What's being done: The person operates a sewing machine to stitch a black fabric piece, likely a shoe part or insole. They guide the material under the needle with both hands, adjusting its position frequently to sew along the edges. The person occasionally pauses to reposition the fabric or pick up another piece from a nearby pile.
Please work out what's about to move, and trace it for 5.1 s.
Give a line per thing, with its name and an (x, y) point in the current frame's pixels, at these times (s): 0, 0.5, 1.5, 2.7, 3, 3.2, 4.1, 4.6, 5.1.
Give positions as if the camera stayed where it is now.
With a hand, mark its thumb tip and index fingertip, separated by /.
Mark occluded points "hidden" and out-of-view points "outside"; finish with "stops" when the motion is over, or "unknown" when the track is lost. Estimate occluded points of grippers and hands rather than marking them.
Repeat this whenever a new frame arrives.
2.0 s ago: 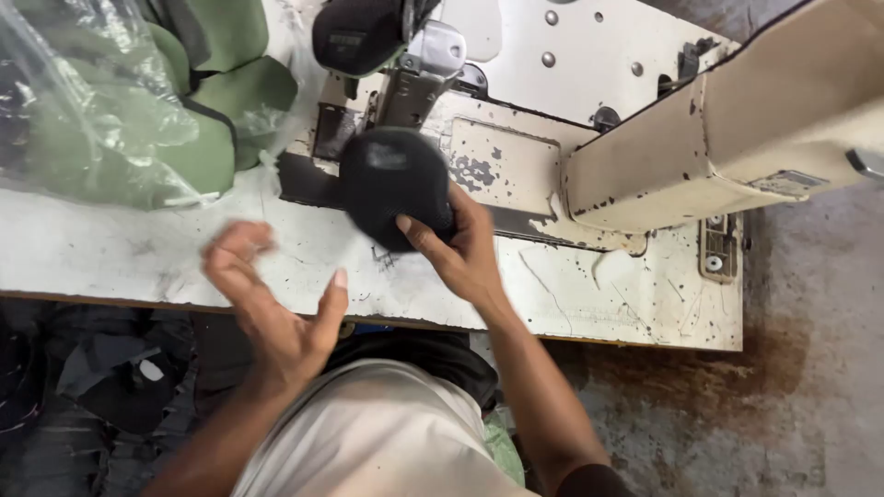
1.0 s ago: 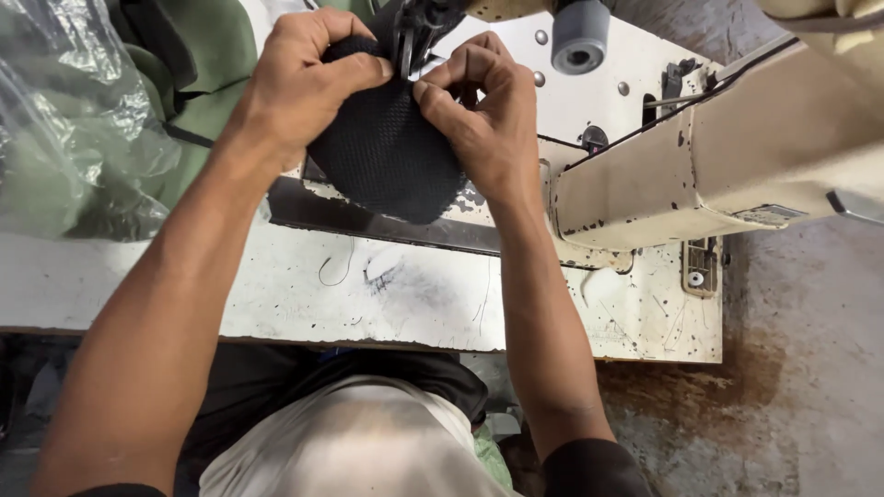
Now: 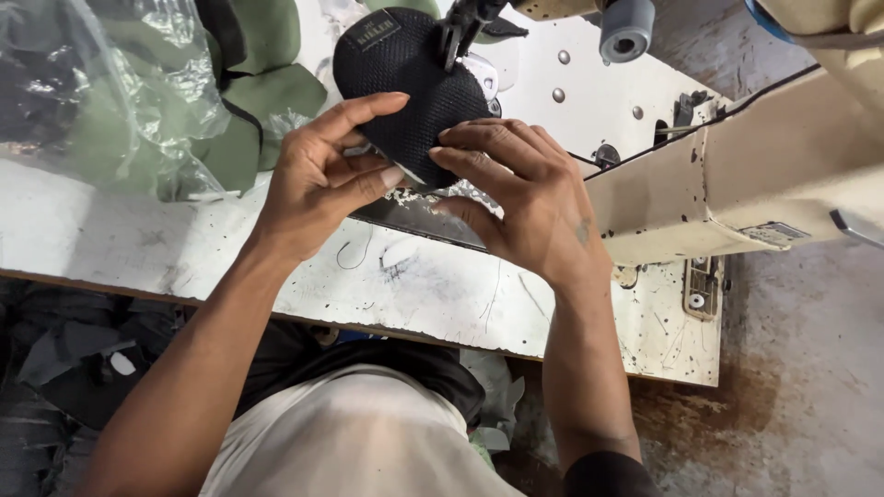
black mesh fabric piece with green lining: (410, 94) (412, 102) (444, 48) (454, 31) (453, 79) (450, 68) (446, 26) (486, 37) (442, 65)
left hand: (399, 173)/(396, 98) (404, 163)/(418, 102) (387, 125)/(402, 83) (371, 63)/(337, 34) (370, 131)/(356, 99) (385, 117)/(366, 85) (421, 44)/(366, 12) (443, 14)/(446, 18) unknown
right hand: (438, 188)/(439, 153) (437, 184)/(436, 178) (812, 258)/(832, 248) (795, 264)/(817, 248) (809, 244)/(828, 247) (811, 238)/(837, 223) (744, 261)/(742, 253) (677, 246)/(677, 238) (600, 283)/(603, 273)

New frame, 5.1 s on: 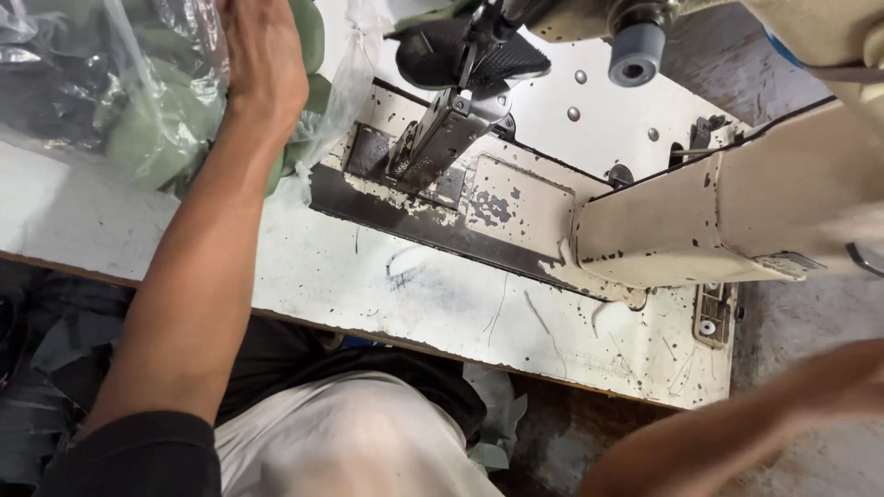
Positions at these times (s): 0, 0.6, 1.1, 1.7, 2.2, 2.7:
black mesh fabric piece with green lining: hidden (350, 215) (398, 258) (413, 240) (431, 146) (424, 124)
right hand: (610, 302)/(615, 293) (393, 218)/(386, 207) (420, 248)/(404, 220) (438, 208)/(440, 196) (481, 114)/(486, 117) (481, 96)/(488, 111)

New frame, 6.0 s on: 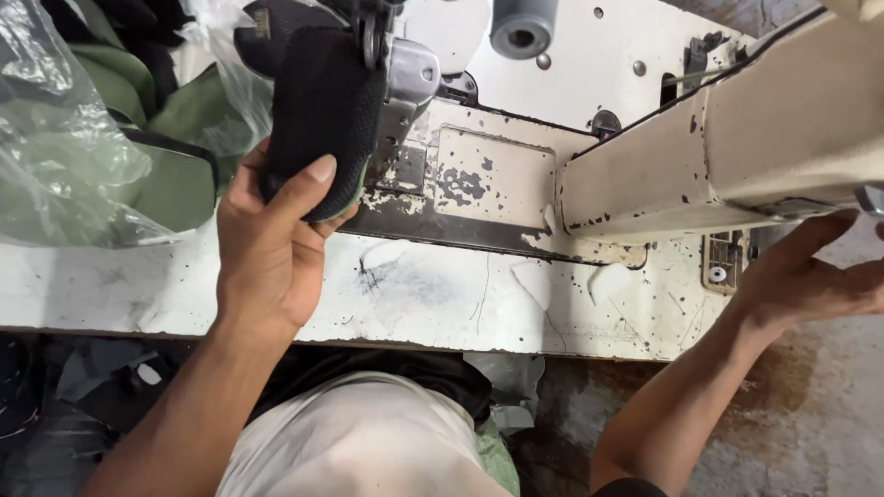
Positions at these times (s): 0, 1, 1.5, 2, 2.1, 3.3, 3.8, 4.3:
black mesh fabric piece with green lining: (326, 121) (307, 45) (410, 19) (324, 45) (324, 45) (324, 45) (324, 45) hidden
black mesh fabric piece with green lining: (207, 113) (207, 113) (207, 113) (236, 98) (217, 95) (342, 253) (341, 166) (303, 101)
left hand: (324, 170)/(296, 131) (351, 73)/(306, 49) outside (234, 100)/(178, 27) (208, 96)/(176, 41) (359, 235)/(341, 185) (350, 66)/(349, 58) (315, 57)/outside

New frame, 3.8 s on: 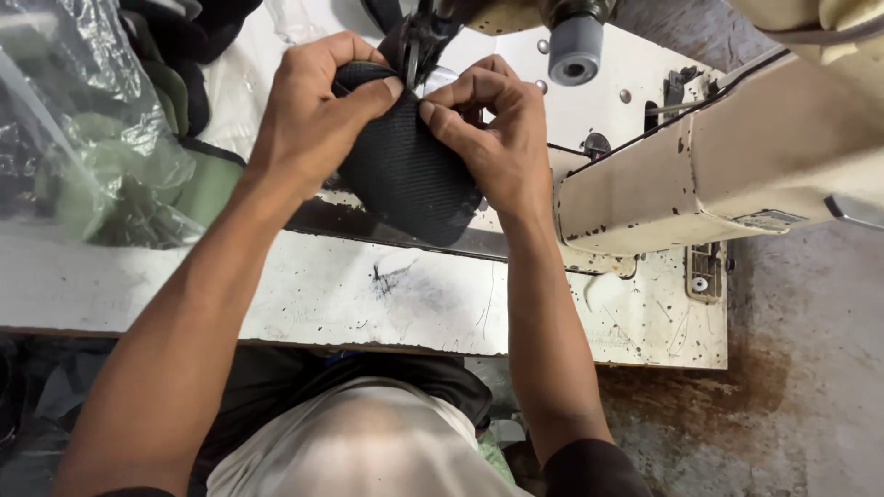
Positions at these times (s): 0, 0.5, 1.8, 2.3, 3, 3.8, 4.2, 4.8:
black mesh fabric piece with green lining: (403, 159) (385, 104) (380, 54) (353, 66) (376, 125) (378, 71) (374, 53) (370, 85)
left hand: (396, 83)/(394, 76) (379, 71)/outside (383, 67)/(384, 40) (394, 92)/(385, 68) (361, 151)/(358, 135) (400, 89)/(358, 62) (391, 66)/(354, 26) (280, 217)/(293, 217)
right hand: (430, 109)/(435, 104) (434, 73)/(448, 87) (814, 220)/(831, 198) (813, 217)/(826, 195) (806, 207)/(835, 186) (805, 230)/(811, 211) (377, 223)/(343, 200) (384, 219)/(388, 188)

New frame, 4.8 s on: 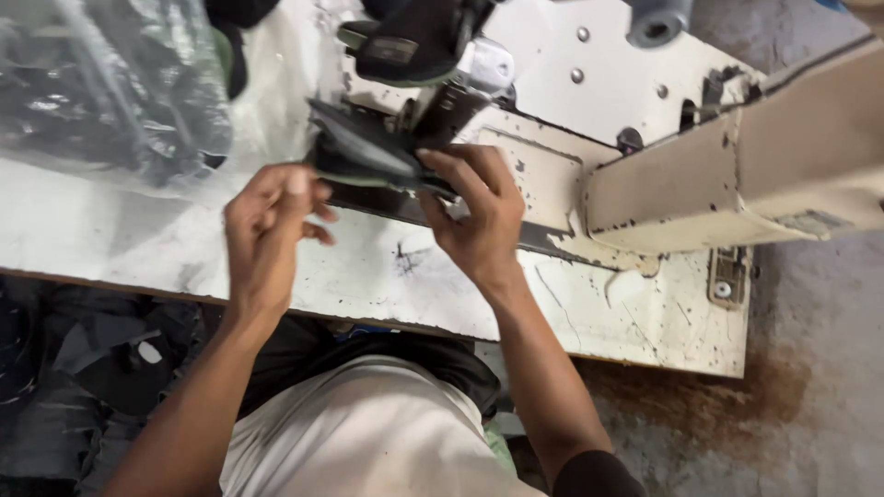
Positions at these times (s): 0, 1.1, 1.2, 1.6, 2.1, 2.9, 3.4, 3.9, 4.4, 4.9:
black mesh fabric piece with green lining: (376, 149) (435, 226) (440, 218) (459, 168) (453, 72) (435, 17) outside (438, 3) (414, 12) (441, 78)
black mesh fabric piece with green lining: (370, 168) hidden hidden hidden (432, 197) stops
left hand: (304, 175)/(317, 177) (434, 224)/(413, 175) (426, 206)/(416, 171) (464, 132)/(440, 100) (457, 14)/outside (422, 59)/(434, 18) (437, 22)/outside (441, 52)/(432, 15) (389, 23)/outside (408, 104)/(411, 77)
right hand: (413, 188)/(420, 154) (470, 219)/(470, 201) (471, 213)/(472, 192) (487, 133)/(492, 132) (496, 38)/(510, 51) (857, 208)/(877, 205) outside outside (865, 221)/(867, 222) outside

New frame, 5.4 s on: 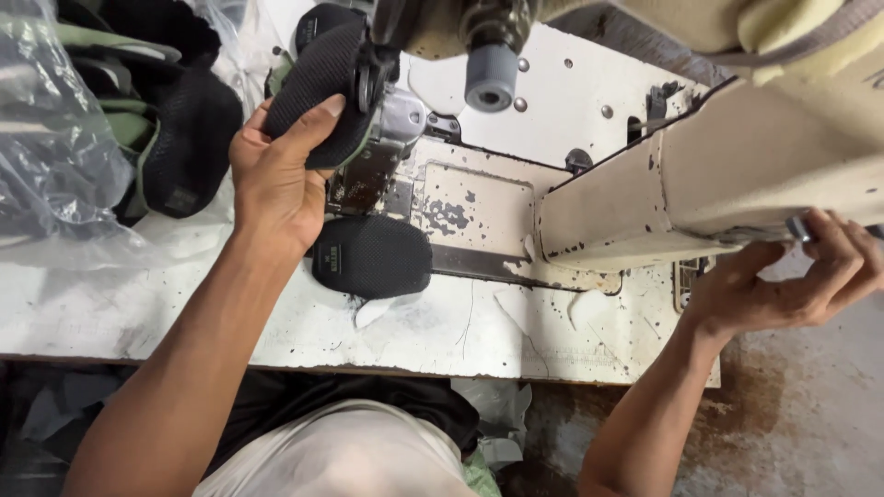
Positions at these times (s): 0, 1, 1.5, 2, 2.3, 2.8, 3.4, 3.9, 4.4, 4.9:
black mesh fabric piece with green lining: (320, 97) (333, 73) (333, 73) (333, 73) hidden hidden hidden hidden hidden hidden
black mesh fabric piece with green lining: (372, 255) (372, 247) (356, 240) (356, 177) (333, 147) (315, 119) (321, 97) (313, 78) (308, 97) (319, 155)
left hand: (334, 105)/(322, 82) (345, 222)/(311, 207) (352, 241)/(337, 208) (329, 97)/(313, 88) (337, 82)/(317, 55) (328, 142)/(326, 103) (325, 128)/(329, 88) (317, 95)/(319, 63) (326, 109)/(321, 91) (304, 175)/(303, 155)
right hand: (797, 236)/(803, 223) (576, 281)/(594, 264) (369, 246)/(369, 216) (368, 123)/(377, 125) (365, 109)/(387, 125) (373, 108)/(385, 115) (755, 209)/(780, 199) (767, 225)/(782, 221) (775, 213)/(783, 201) (777, 217)/(795, 208)

